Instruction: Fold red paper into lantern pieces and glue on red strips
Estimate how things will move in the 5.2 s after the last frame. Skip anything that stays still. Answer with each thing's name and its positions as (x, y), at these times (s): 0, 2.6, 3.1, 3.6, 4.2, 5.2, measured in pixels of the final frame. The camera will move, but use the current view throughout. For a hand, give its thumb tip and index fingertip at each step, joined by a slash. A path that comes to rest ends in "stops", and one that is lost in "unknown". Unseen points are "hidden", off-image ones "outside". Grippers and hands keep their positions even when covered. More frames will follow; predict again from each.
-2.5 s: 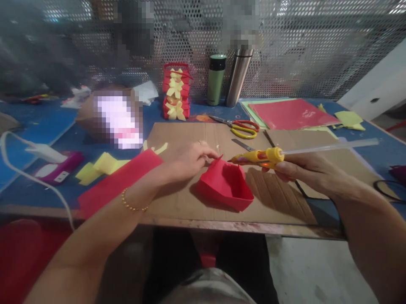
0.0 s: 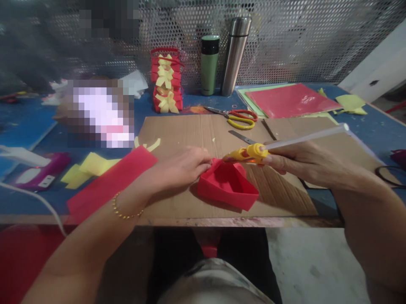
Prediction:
folded red paper box: (227, 184) (233, 186) (233, 184) (235, 183) stops
yellow hot glue gun: (251, 155) (258, 153) (278, 142) (257, 138) (244, 142) (314, 127)
left hand: (211, 164)/(212, 174) (215, 171)/(224, 179) (213, 170)/(224, 178) (216, 173)/(221, 178) (212, 173)/(221, 178) (221, 172)/(227, 173)
right hand: (260, 158)/(253, 165) (264, 159)/(277, 169) (287, 150)/(303, 169) (258, 143)/(249, 158) (246, 148)/(240, 163) (311, 136)/(298, 145)

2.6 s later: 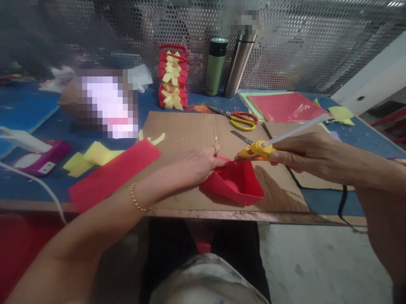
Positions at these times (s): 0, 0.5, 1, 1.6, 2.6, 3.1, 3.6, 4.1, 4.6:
yellow hot glue gun: (260, 151) (280, 141) (260, 137) (248, 140) (310, 131) (309, 149) stops
right hand: (267, 155)/(275, 167) (290, 147)/(300, 166) (261, 141)/(251, 156) (250, 146)/(241, 160) (308, 139)/(294, 148) (311, 144)/(303, 137) unknown

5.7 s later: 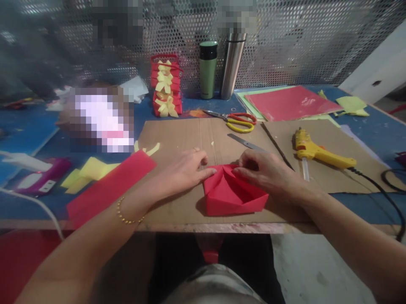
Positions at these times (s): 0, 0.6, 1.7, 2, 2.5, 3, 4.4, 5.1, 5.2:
folded red paper box: (233, 191) (227, 177) (232, 185) (233, 183) (232, 184) (235, 184) (231, 180) (231, 176) (231, 177)
left hand: (215, 170)/(205, 170) (218, 158)/(213, 161) (223, 165)/(220, 172) (223, 163)/(221, 175) (221, 163)/(225, 169) (218, 164)/(228, 157) (218, 155)/(218, 153) (213, 154)/(215, 151) (213, 155)/(215, 152)
right hand: (235, 170)/(241, 171) (234, 157)/(239, 149) (229, 161)/(234, 168) (230, 158)/(233, 166) (231, 160)/(233, 166) (230, 162)/(228, 165) (233, 159)/(228, 161) (238, 156)/(240, 153) (239, 157)/(242, 154)

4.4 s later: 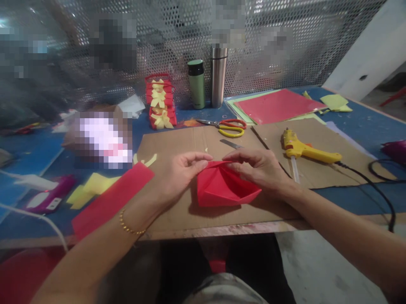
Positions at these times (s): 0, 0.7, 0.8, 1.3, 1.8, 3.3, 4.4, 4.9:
folded red paper box: (225, 184) (225, 180) (225, 181) (226, 181) (226, 181) (228, 193) (224, 190) (225, 191)
left hand: (211, 162)/(212, 160) (206, 161)/(208, 158) (206, 162)/(208, 159) (206, 162)/(209, 161) (206, 163)/(212, 163) (218, 170)/(219, 178) (213, 173)/(211, 179) (212, 173)/(210, 180)
right hand: (225, 164)/(221, 166) (228, 161)/(231, 158) (229, 161)/(232, 158) (232, 161)/(233, 161) (227, 160)/(232, 154) (219, 168)/(226, 175) (218, 168)/(224, 172) (221, 168)/(228, 172)

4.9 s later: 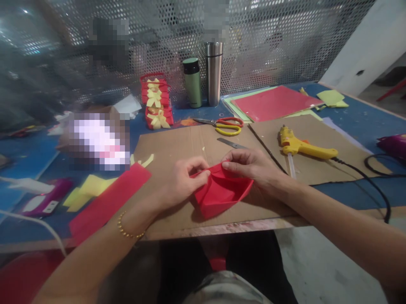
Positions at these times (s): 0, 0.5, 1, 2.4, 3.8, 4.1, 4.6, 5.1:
folded red paper box: (222, 190) (223, 189) (228, 200) (227, 191) (224, 201) (224, 198) (221, 189) (222, 192)
left hand: (209, 172)/(207, 180) (210, 172)/(208, 179) (214, 182)/(213, 186) (215, 168)/(206, 182) (219, 177)/(210, 189) (218, 171)/(211, 184) (218, 175)/(211, 179) (220, 180)/(212, 184)
right hand: (217, 167)/(224, 171) (219, 162)/(227, 169) (212, 177)/(224, 182) (219, 167)/(227, 178) (214, 177)/(228, 185) (215, 171)/(227, 181) (220, 163)/(230, 177) (217, 173)/(223, 179)

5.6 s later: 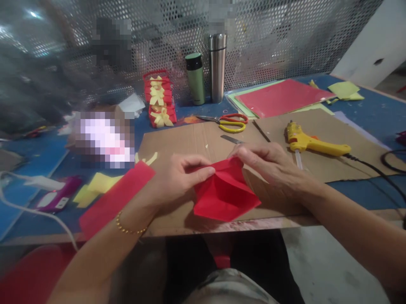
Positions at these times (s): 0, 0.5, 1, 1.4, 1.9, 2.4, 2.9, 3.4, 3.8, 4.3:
folded red paper box: (225, 191) (225, 185) (224, 185) (229, 199) (229, 195) (226, 192) (223, 192) (222, 189) (220, 186) (218, 172)
left hand: (216, 171)/(214, 179) (211, 165)/(210, 170) (212, 167)/(214, 173) (219, 178)/(218, 177) (219, 177)/(222, 170) (216, 177)/(217, 181) (217, 176)/(214, 186) (216, 176)/(216, 183) (212, 172)/(209, 182) (204, 159)/(206, 165)
right hand: (229, 153)/(234, 175) (236, 152)/(242, 171) unknown

